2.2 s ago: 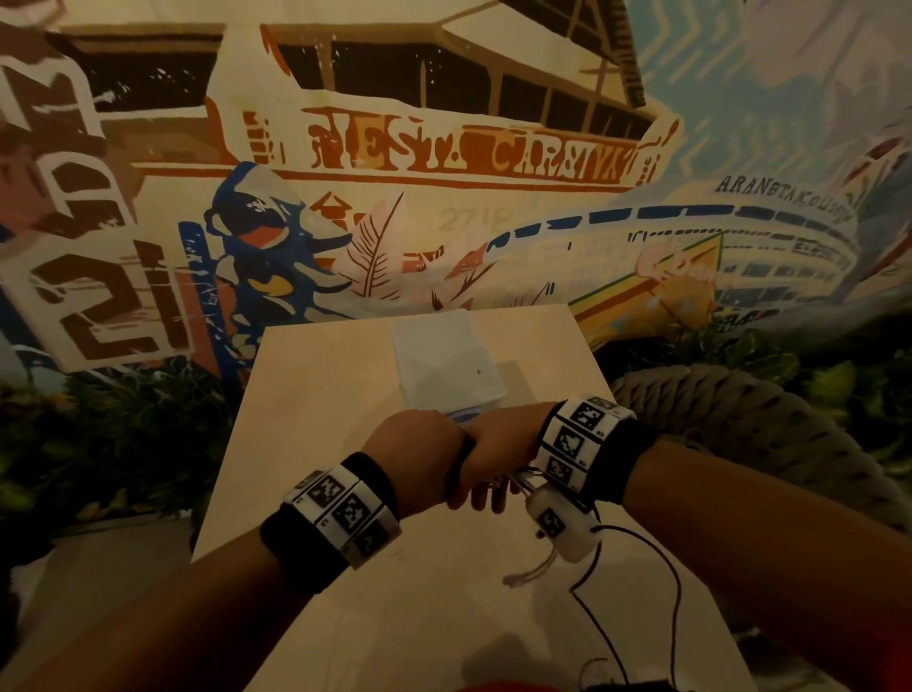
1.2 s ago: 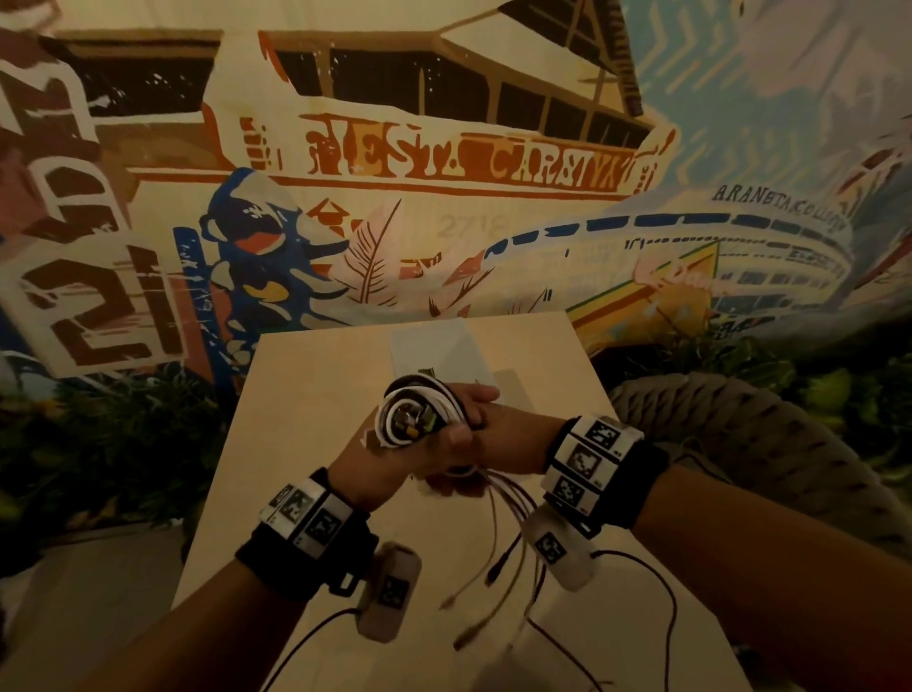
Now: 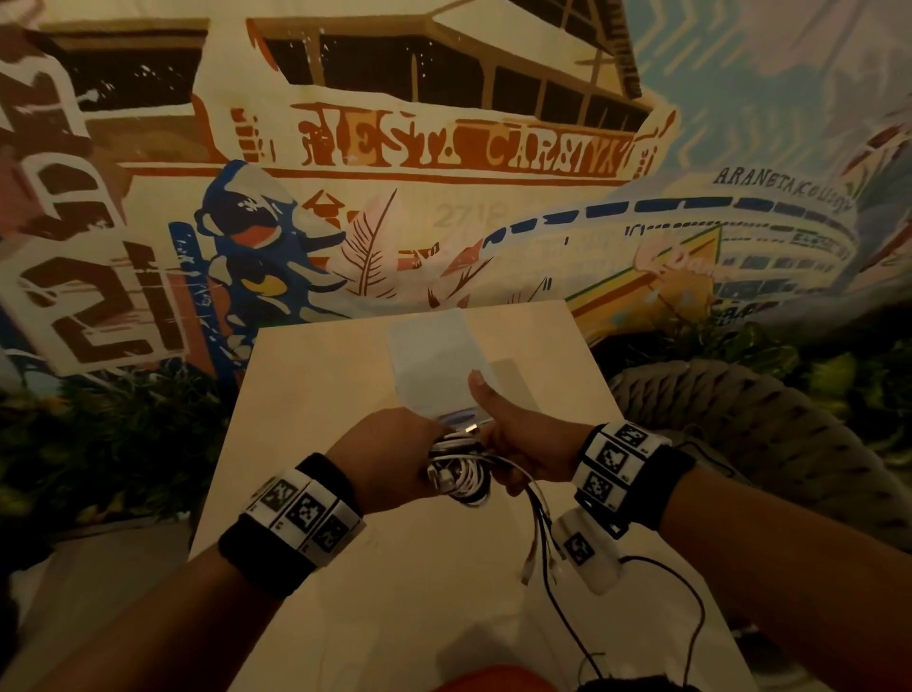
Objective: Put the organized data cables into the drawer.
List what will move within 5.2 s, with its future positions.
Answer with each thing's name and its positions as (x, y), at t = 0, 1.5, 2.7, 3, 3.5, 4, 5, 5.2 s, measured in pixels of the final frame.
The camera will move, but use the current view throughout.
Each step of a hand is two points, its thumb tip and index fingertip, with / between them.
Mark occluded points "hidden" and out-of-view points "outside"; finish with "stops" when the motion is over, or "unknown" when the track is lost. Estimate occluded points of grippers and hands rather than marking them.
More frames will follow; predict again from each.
bundle of black and white data cables: (457, 468) (450, 434) (468, 445) (476, 453) (485, 475) (479, 473) (468, 450) (467, 430)
left hand: (458, 471)/(459, 448) (473, 456)/(479, 406) (485, 471)/(482, 449) (493, 465)/(480, 441) (476, 465)/(484, 434) (468, 476)/(461, 479) (481, 494)/(474, 387) (468, 493)/(454, 401)
right hand: (470, 374)/(483, 467) (449, 469)/(449, 455) (473, 463)/(480, 487) (486, 448)/(481, 467) (458, 450)/(452, 469) (459, 521)/(458, 506) (496, 476)/(503, 480) (486, 466)/(490, 469)

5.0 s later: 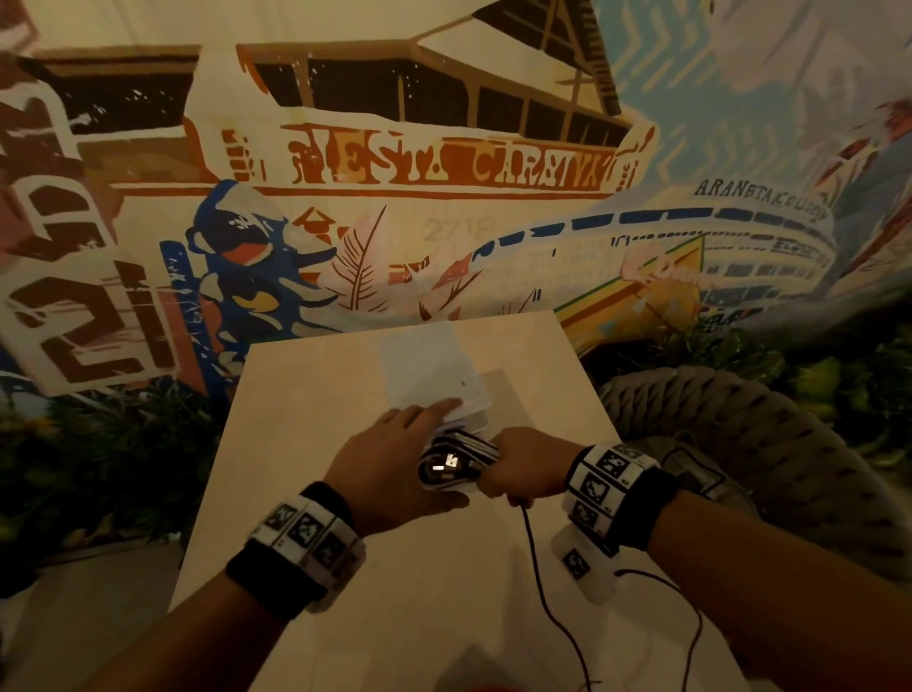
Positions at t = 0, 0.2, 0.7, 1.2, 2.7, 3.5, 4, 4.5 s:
bundle of black and white data cables: (456, 459) (455, 440) (425, 444) (409, 428) (453, 499) (468, 489) (453, 451) (422, 432)
left hand: (469, 503)/(461, 397) (455, 502)/(442, 412) (483, 455)/(484, 434) (453, 425)/(448, 423) (435, 505)/(429, 493) (453, 479)/(440, 484) (467, 474)/(466, 367) (468, 427)/(480, 397)
right hand: (484, 485)/(491, 489) (474, 476)/(477, 478) (414, 495)/(400, 476) (446, 495)/(456, 528) (492, 447)/(488, 472) (445, 523)/(433, 495) (458, 483)/(462, 482) (421, 478)/(403, 455)

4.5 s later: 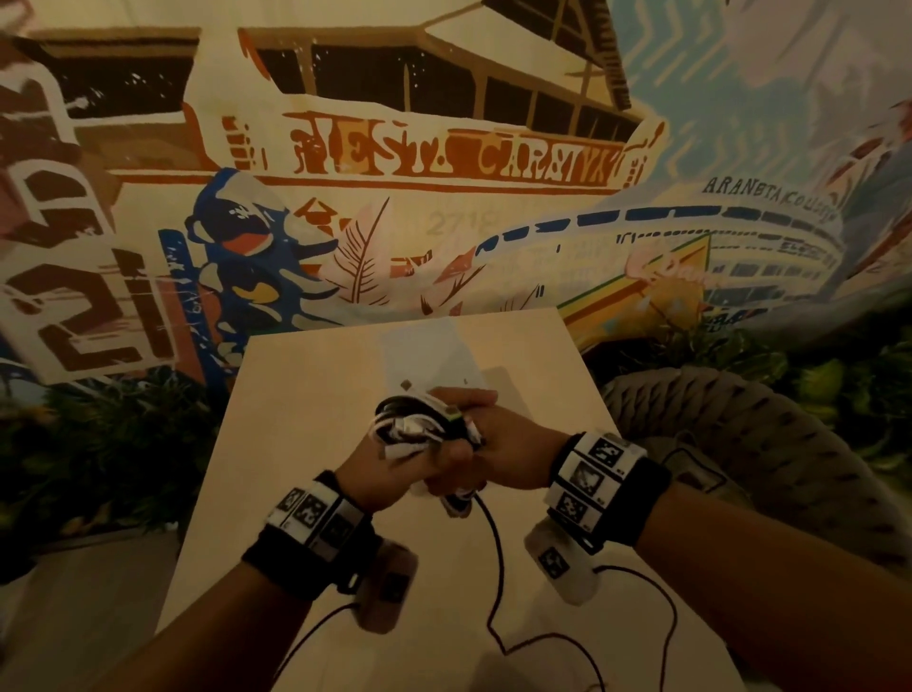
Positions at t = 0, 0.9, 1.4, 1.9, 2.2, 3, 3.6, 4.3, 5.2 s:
bundle of black and white data cables: (425, 435) (468, 472) (470, 460) (458, 464) (455, 462) (418, 407) (465, 483) (467, 480) (448, 471)
left hand: (473, 432)/(485, 400) (454, 488)/(451, 469) (468, 482)/(450, 478) (454, 482)/(461, 439) (468, 498)/(461, 428) (467, 409)/(469, 395) (463, 489)/(462, 472) (459, 498)/(448, 500) (458, 507)/(466, 407)
right hand: (422, 482)/(404, 457) (462, 420)/(470, 481) (448, 505)/(462, 500) (466, 490)/(465, 489) (468, 490)/(470, 491) (431, 479)/(421, 470) (468, 441)/(483, 488) (450, 531)/(463, 518) (456, 514)/(463, 517)

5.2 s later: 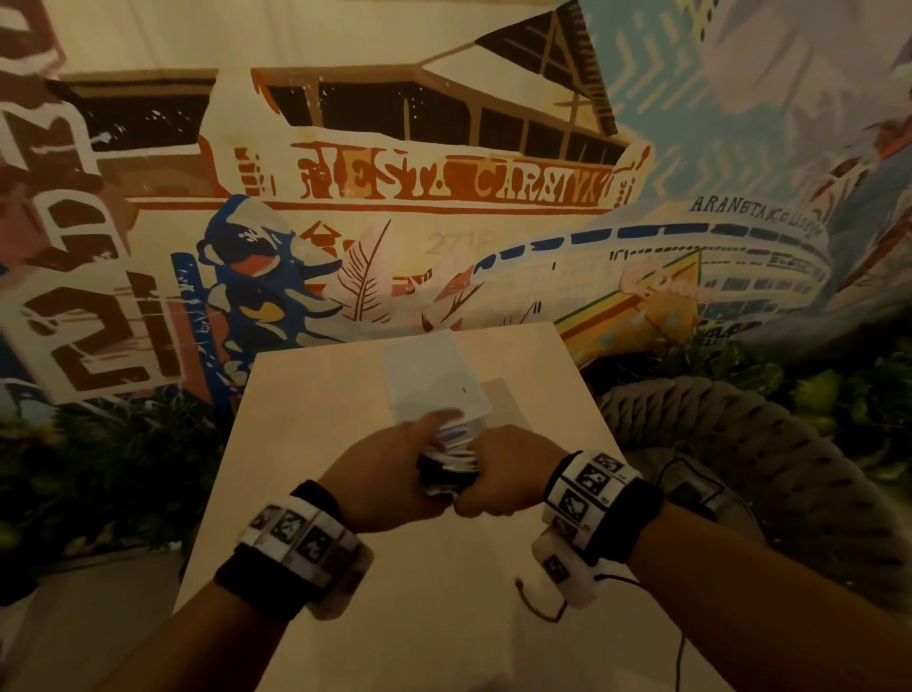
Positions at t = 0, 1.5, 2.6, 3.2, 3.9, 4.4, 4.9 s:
bundle of black and white data cables: (447, 468) (453, 487) (452, 503) (450, 427) (389, 410) (452, 478) (440, 452)
left hand: (458, 502)/(464, 409) (448, 496)/(443, 478) (441, 513)/(424, 521) (439, 483)/(428, 383) (432, 410)/(431, 402) (458, 488)/(448, 481) (452, 466)/(456, 437)
right hand: (455, 509)/(462, 511) (466, 467)/(449, 515) (452, 516)/(474, 523) (469, 469)/(472, 468) (461, 488)/(450, 497) (474, 473)/(486, 498) (486, 443)/(479, 442)

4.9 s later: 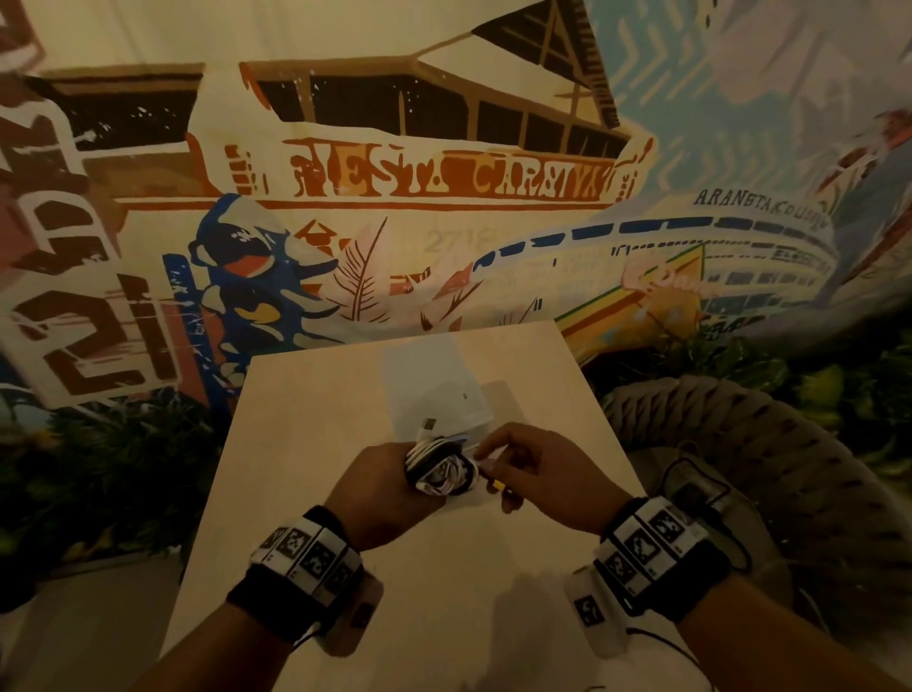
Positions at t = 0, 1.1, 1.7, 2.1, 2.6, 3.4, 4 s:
left hand: (452, 483)/(457, 451) (483, 507)/(482, 497) (480, 506)/(474, 511) (464, 497)/(452, 509) (455, 471)/(445, 490) (447, 487)/(443, 489) (471, 477)/(469, 482)
right hand: (488, 459)/(481, 457) (489, 446)/(494, 441) (496, 462)/(493, 455) (502, 462)/(495, 454) (490, 447)/(475, 438) (467, 467)/(465, 457) (466, 452)/(459, 404)

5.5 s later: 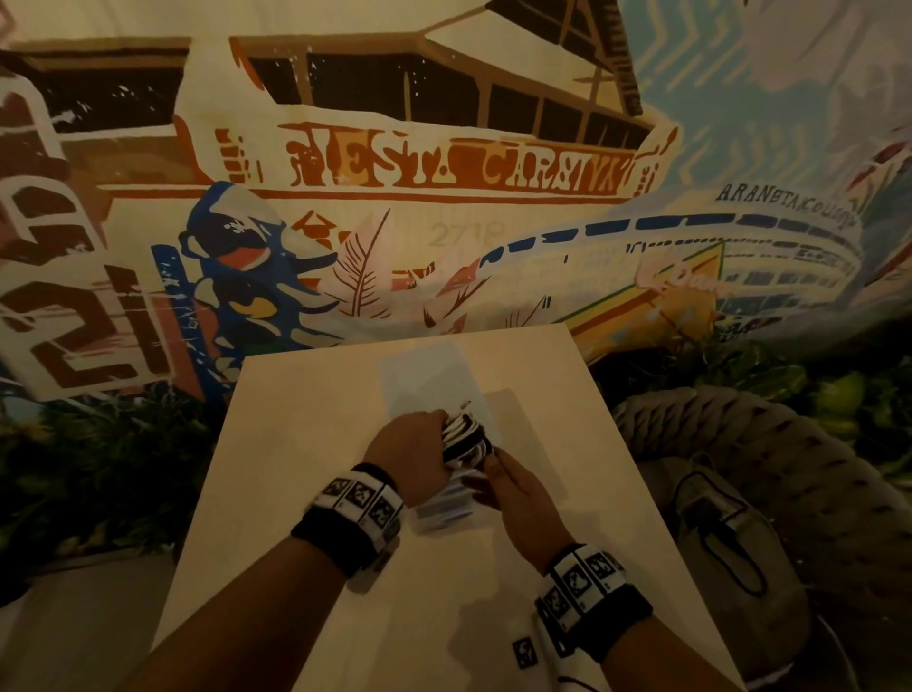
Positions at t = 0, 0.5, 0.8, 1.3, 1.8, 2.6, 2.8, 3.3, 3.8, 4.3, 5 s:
bundle of black and white data cables: (463, 442) (470, 451) (467, 452) (467, 452) (467, 451) (468, 472) (478, 547) (469, 532) (464, 535) (457, 523) (458, 517)
clear plastic drawer with blue handle: (443, 518) (443, 518) (452, 506) (459, 517) (459, 549) (467, 569) (467, 569) (467, 569) (467, 569) hidden hidden
left hand: (453, 450)/(446, 445) (467, 464)/(450, 435) (465, 463)/(447, 440) (467, 464)/(446, 438) (454, 464)/(446, 442) (463, 493)/(449, 460) (465, 570)/(468, 552) (472, 536)/(463, 519) (465, 540)/(457, 538) (467, 580)/(455, 522) (477, 563)/(473, 502)
right hand: (490, 455)/(468, 440) (479, 522)/(463, 529) (470, 502)/(459, 504) (472, 543)/(463, 537) (482, 599)/(468, 587) (511, 587)/(512, 588) (494, 580)/(500, 485) (479, 519)/(478, 501) (470, 522)/(470, 504) (462, 568)/(462, 514) (459, 572)/(460, 514)

